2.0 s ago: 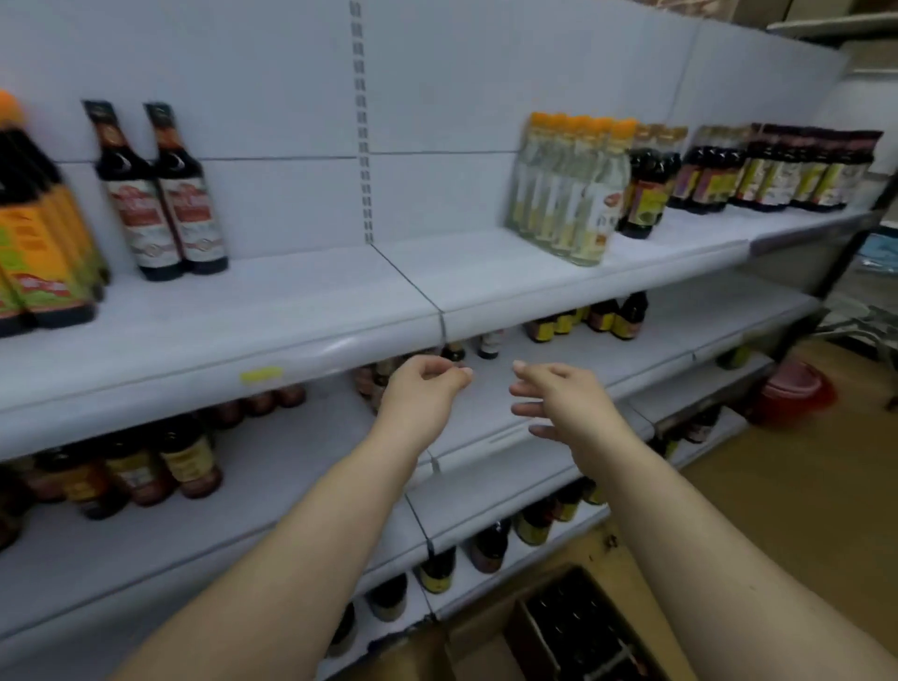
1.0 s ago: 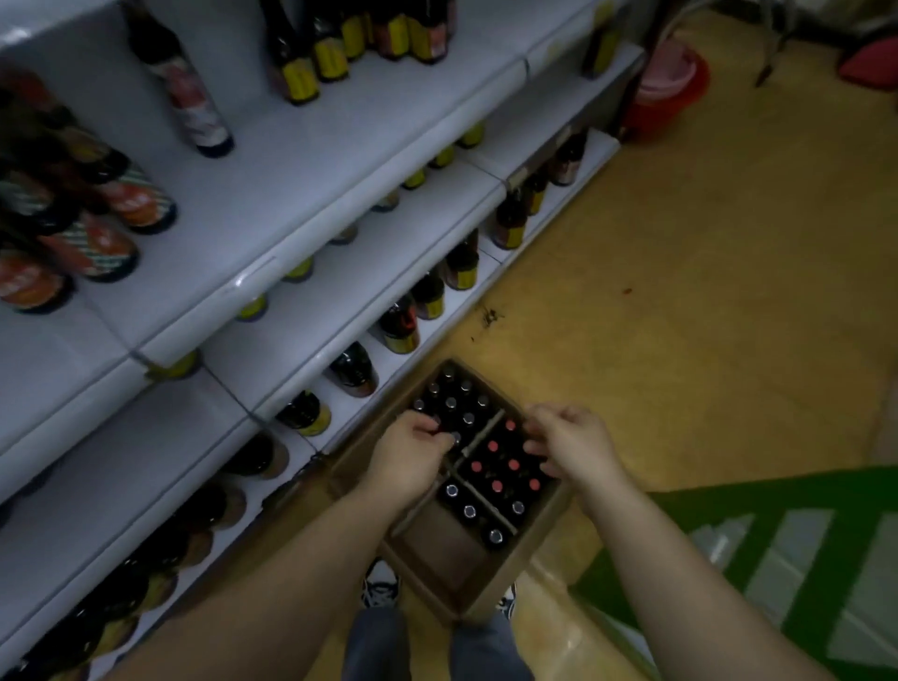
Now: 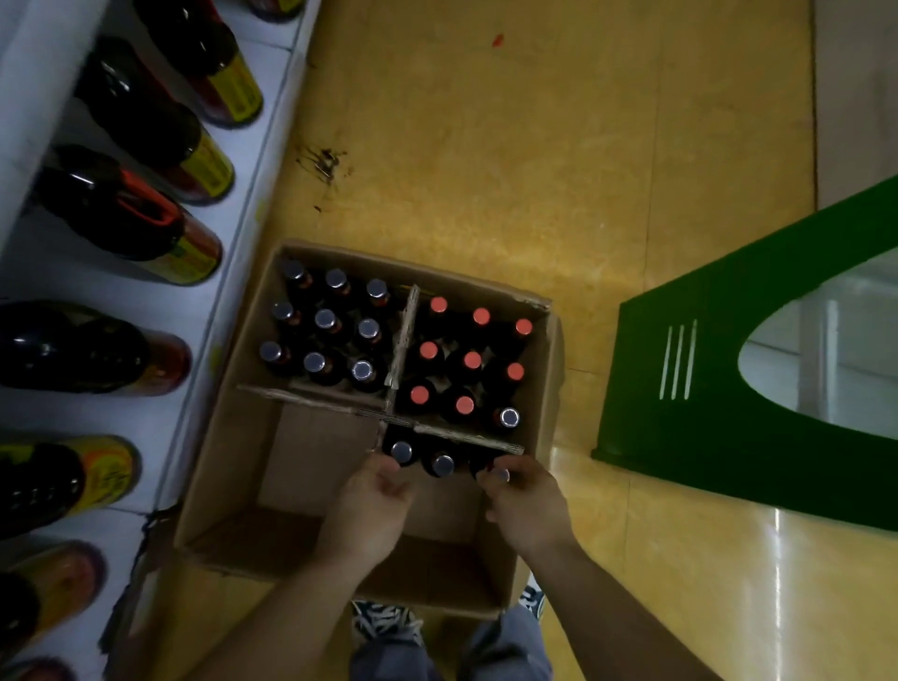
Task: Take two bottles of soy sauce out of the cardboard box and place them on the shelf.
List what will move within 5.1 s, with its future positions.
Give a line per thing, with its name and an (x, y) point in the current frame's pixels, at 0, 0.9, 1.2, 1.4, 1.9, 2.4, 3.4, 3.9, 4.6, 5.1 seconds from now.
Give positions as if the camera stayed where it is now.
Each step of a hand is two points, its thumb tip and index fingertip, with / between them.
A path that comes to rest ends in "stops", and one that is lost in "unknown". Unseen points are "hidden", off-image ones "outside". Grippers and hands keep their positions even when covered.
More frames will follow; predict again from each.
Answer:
dark soy sauce bottle with red and white label: (443, 461) (447, 462) (448, 464) (449, 465) (449, 471) (458, 480) (498, 541) outside hidden hidden
dark soy sauce bottle with red and white label: (495, 469) (497, 469) (497, 470) (497, 470) (501, 474) (511, 486) (595, 550) outside hidden hidden
left hand: (409, 483)/(402, 469) (462, 470)/(455, 443) (463, 466)/(454, 443) (460, 462)/(452, 444) (459, 470)/(453, 450) (469, 483)/(463, 458) (529, 567)/(513, 519) outside unknown
right hand: (477, 472)/(490, 465) (484, 470)/(501, 459) (482, 468)/(502, 458) (485, 468)/(503, 457) (492, 481)/(502, 469) (502, 490)/(514, 478) (583, 553)/(614, 549) outside/(823, 641) unknown

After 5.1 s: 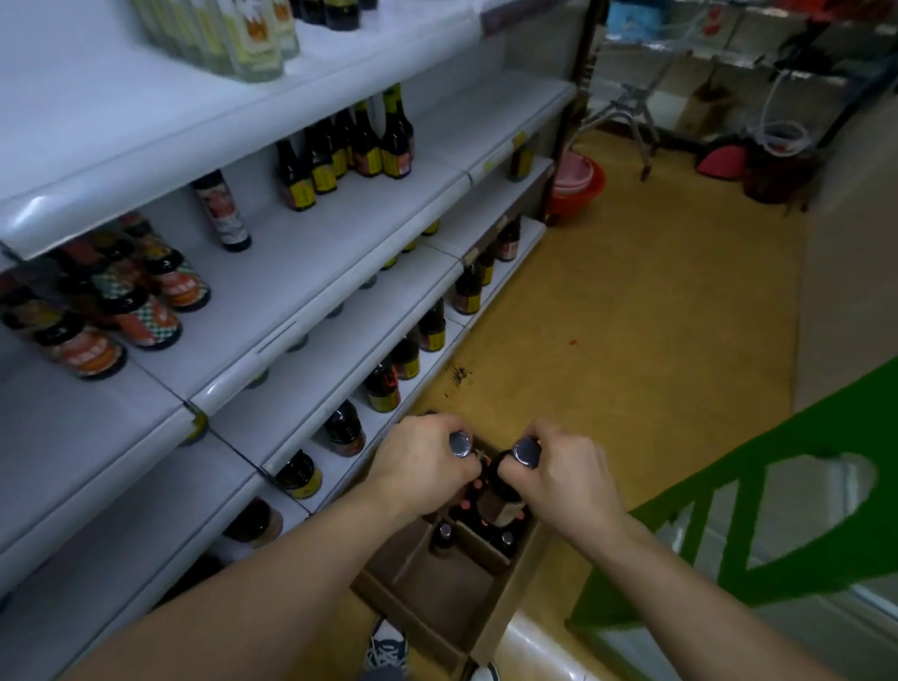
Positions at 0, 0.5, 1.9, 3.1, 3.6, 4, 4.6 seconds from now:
dark soy sauce bottle with red and white label: (455, 470) (418, 496) outside hidden hidden outside outside
dark soy sauce bottle with red and white label: (505, 487) (485, 474) outside hidden hidden outside outside
left hand: (472, 454)/(468, 440) (432, 440)/(422, 427) unknown
right hand: (508, 460)/(524, 450) (472, 418)/(496, 411) outside unknown

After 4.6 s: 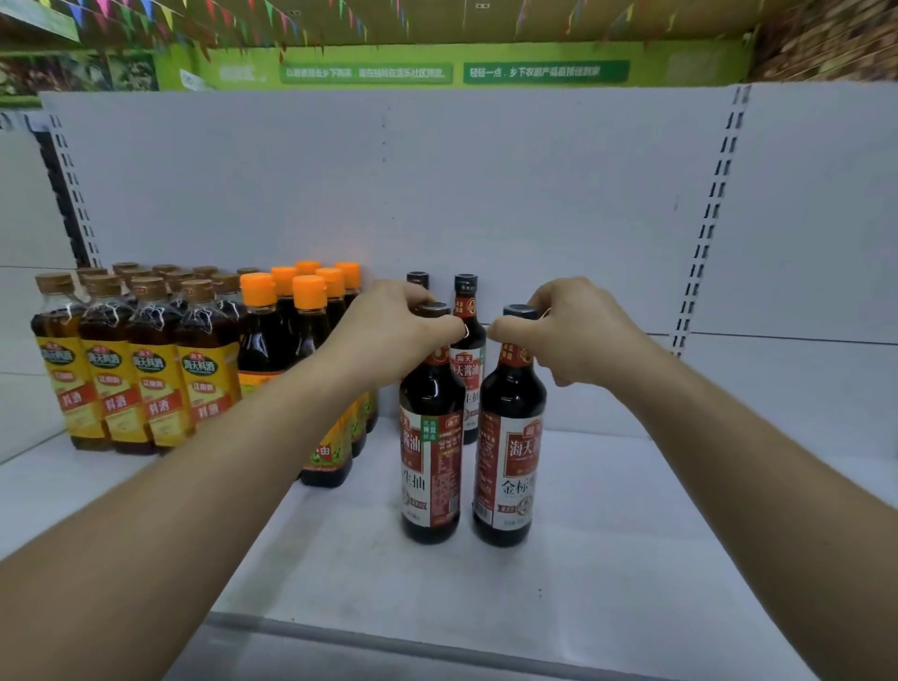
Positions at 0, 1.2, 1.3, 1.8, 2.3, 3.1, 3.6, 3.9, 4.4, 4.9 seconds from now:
dark soy sauce bottle with red and white label: (431, 435) (445, 434) (449, 433) (479, 416) (511, 398) (515, 374) (509, 366) stops
dark soy sauce bottle with red and white label: (509, 438) (518, 438) (518, 437) (542, 427) (566, 407) (563, 382) (554, 372) stops
left hand: (459, 321)/(443, 336) (458, 509)/(442, 446) (464, 506)/(443, 445) (497, 486)/(465, 437) (524, 456)/(503, 429) (526, 422)/(494, 424) (521, 411)/(491, 419) (522, 410)/(490, 419) (494, 422)/(485, 433) (401, 467)/(403, 488)
right hand: (496, 321)/(527, 336) (507, 484)/(521, 415) (506, 483)/(523, 413) (527, 472)/(553, 415) (558, 449)/(577, 401) (549, 408)/(579, 377) (538, 397)/(569, 369) (540, 396)/(565, 370) (552, 400)/(582, 388) (503, 470)/(513, 481)

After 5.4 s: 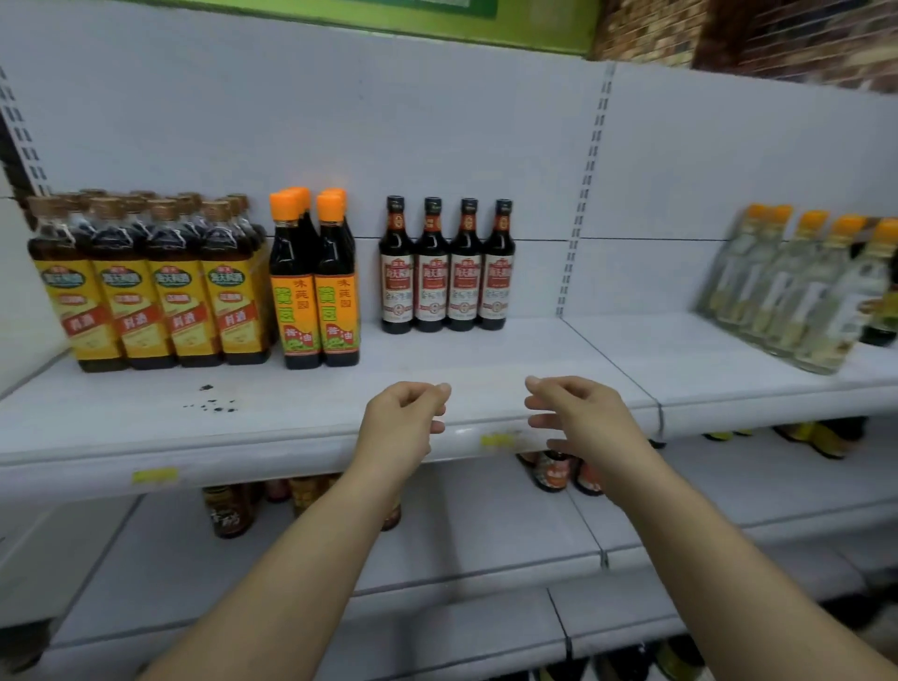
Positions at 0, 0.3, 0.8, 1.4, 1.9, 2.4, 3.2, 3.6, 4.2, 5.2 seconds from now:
left hand: (444, 382)/(446, 393) (532, 421)/(534, 430) (788, 536)/(779, 543) outside outside outside outside outside outside outside
right hand: (530, 379)/(528, 392) (627, 415)/(624, 429) outside outside outside outside outside outside outside outside

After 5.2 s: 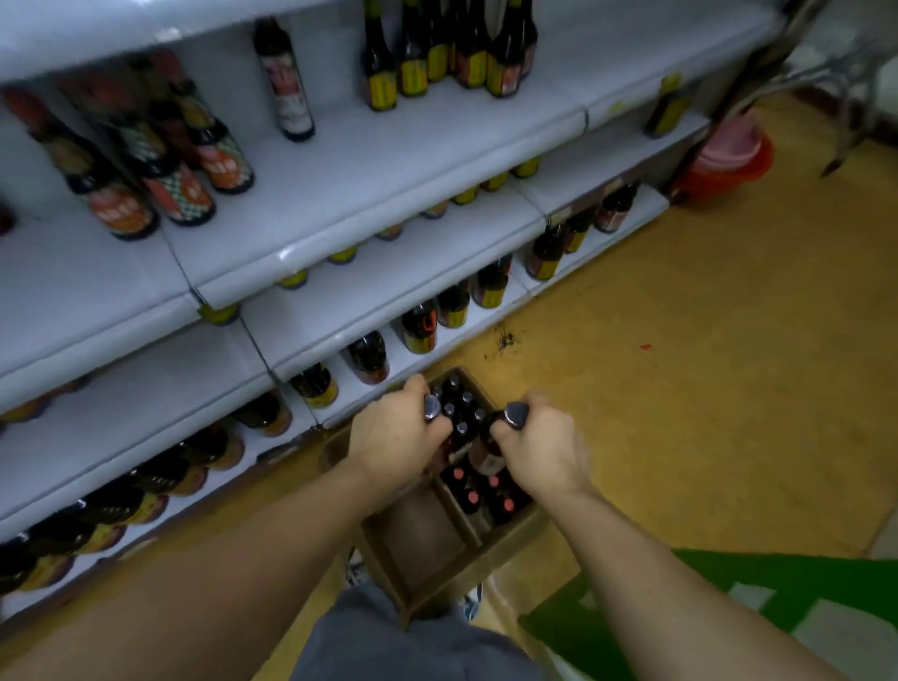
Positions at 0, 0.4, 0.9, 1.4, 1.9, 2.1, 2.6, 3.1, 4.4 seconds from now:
dark soy sauce bottle with red and white label: (432, 428) (411, 396) (357, 376) (167, 413) outside outside outside outside outside
dark soy sauce bottle with red and white label: (497, 441) (481, 398) (451, 376) (246, 401) outside outside hidden hidden hidden
left hand: (444, 409)/(424, 405) (420, 349)/(395, 349) (355, 308)/(314, 312) (71, 325)/(29, 340) outside unknown
right hand: (503, 418)/(520, 414) (482, 352)/(506, 345) (441, 315)/(466, 309) (239, 297)/(270, 290) outside outside unknown

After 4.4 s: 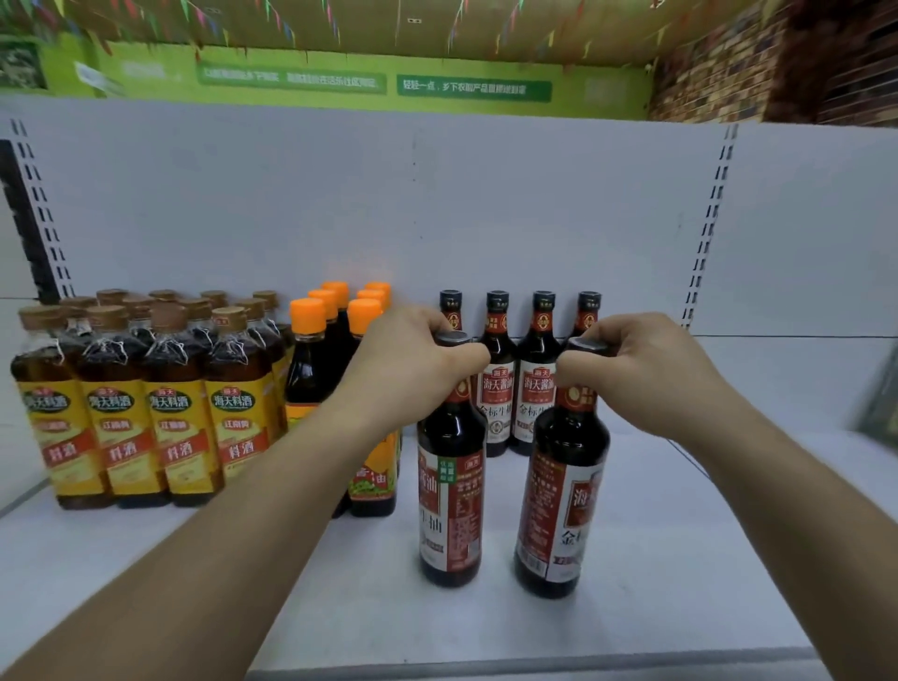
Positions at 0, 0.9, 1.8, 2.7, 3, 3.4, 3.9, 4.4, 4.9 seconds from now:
dark soy sauce bottle with red and white label: (450, 475) (451, 469) (462, 462) (460, 441) (460, 428) (458, 414) (454, 403) (453, 397) (454, 395)
dark soy sauce bottle with red and white label: (561, 484) (558, 478) (540, 464) (524, 442) (520, 430) (513, 414) (505, 404) stops
left hand: (483, 350)/(458, 365) (462, 572)/(457, 484) (497, 550)/(458, 490) (497, 520)/(446, 472) (493, 505)/(446, 466) (487, 484)/(441, 450) (482, 464)/(437, 442) (480, 456)/(438, 439) (482, 454)/(442, 437)
right hand: (561, 367)/(577, 375) (563, 565)/(555, 487) (532, 535)/(544, 478) (506, 511)/(535, 462) (503, 499)/(528, 452) (496, 477)/(520, 434) (488, 460)/(515, 426) (485, 455)/(512, 423) (483, 450)/(515, 421)

